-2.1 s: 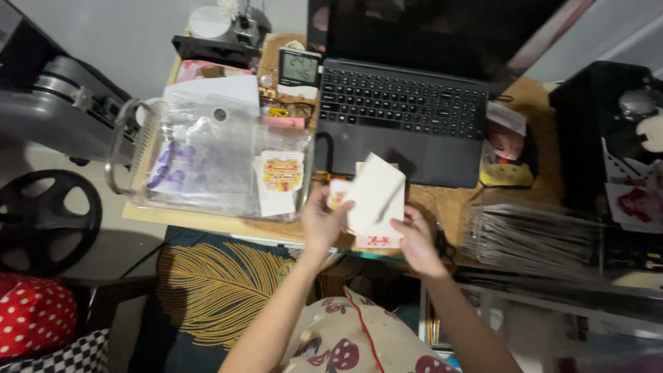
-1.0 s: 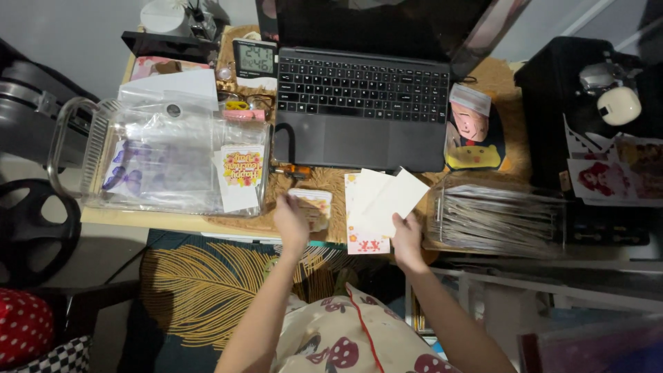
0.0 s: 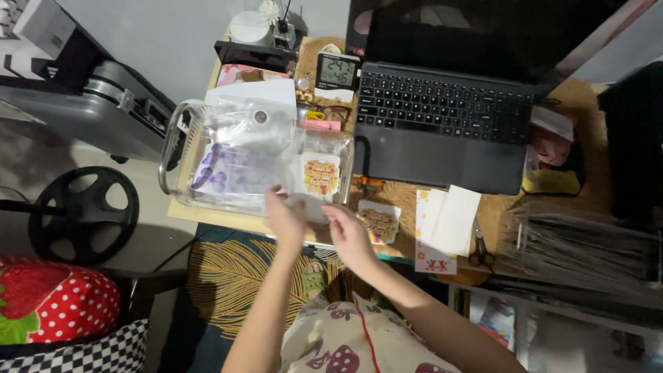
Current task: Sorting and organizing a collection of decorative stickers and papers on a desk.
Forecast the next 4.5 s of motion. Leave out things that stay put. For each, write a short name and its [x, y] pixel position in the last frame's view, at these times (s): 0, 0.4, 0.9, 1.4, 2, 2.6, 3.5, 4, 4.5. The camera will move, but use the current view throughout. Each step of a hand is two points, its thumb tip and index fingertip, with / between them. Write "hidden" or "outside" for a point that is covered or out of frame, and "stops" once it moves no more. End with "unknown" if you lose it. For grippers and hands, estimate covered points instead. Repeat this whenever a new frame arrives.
Happy Birthday sticker with white back: [321, 174] [316, 173] [320, 172] [320, 172] [320, 172] [300, 174] [313, 178] [319, 180] [313, 184]
yellow sticker in small clear bag: hidden [317, 205] [317, 205] [317, 205] [317, 205] [313, 211] [350, 190] [412, 203] [424, 211]
clear plastic sleeve with white slip: [323, 203] [323, 203] [323, 203] [323, 203] [323, 203] [308, 193] [348, 173] [419, 187] [446, 178]
left hand: [300, 201]/[278, 187] [277, 169]/[251, 151] [427, 224]/[430, 210] [324, 208]/[309, 199] [300, 208]/[271, 181] [286, 202]/[274, 183] [313, 192]/[296, 178] [310, 186]/[295, 176] [250, 163]/[203, 144]
right hand: [329, 225]/[320, 210] [385, 214]/[377, 208] [461, 234]/[461, 222] [406, 226]/[404, 214] [311, 222]/[326, 195] [321, 207]/[326, 174] [365, 200]/[382, 176] [422, 220]/[433, 206] [458, 214]/[465, 201]

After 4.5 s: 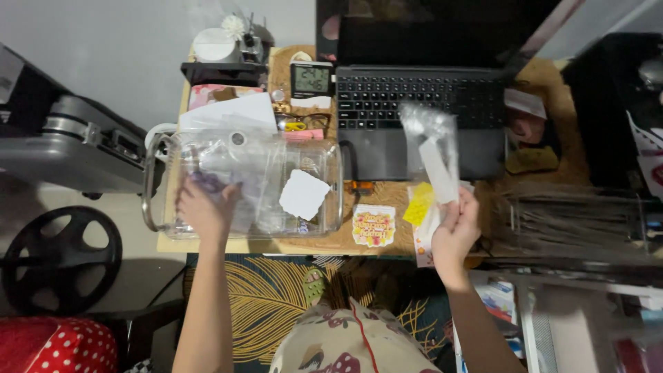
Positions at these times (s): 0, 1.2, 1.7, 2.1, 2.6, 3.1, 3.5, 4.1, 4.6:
Happy Birthday sticker with white back: [305, 195] [332, 166] [407, 200] [415, 195] stops
yellow sticker in small clear bag: [420, 204] [436, 187] stops
clear plastic sleeve with white slip: [437, 170] [234, 192] [234, 192] [234, 192] [238, 192] [226, 178] [241, 181] [259, 174] [611, 173]
large clear plastic sleeves: [236, 180] [247, 178] [244, 179] [252, 182] [245, 181] [252, 165] [265, 171] [279, 152] [542, 126]
left hand: [237, 183]/[185, 173] [217, 200]/[187, 176] [239, 192]/[185, 181] [230, 192]/[197, 191] [227, 194]/[191, 187] [234, 190]/[183, 156] [245, 195]/[245, 193] [251, 177]/[245, 168] [463, 174]/[463, 156]
right hand: [453, 202]/[458, 188] [340, 170]/[345, 155] [416, 195]/[427, 182] [300, 202]/[311, 184] [262, 193]/[275, 178] [274, 180]/[276, 171] [283, 191]/[290, 180] [301, 170]/[301, 168] [566, 157]/[565, 151]

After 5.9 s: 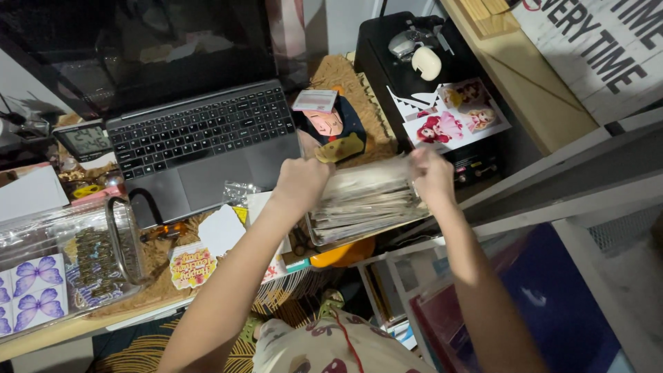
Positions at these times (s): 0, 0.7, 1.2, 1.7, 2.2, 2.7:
clear plastic sleeve with white slip: [365, 184] [365, 181] [356, 174] [347, 176] hidden hidden
large clear plastic sleeves: [366, 177] [368, 172] [356, 165] [346, 170] [348, 161] [352, 150]
left hand: [316, 184]/[323, 178] [339, 172]/[338, 165] [314, 176]/[314, 166] [304, 204]/[301, 168] [341, 211]/[341, 177] [332, 201]/[322, 171]
right hand: [410, 166]/[415, 160] [404, 180]/[410, 143] [398, 149]/[391, 147] [385, 153]/[385, 162] [372, 188]/[369, 174] [370, 195]/[352, 177]

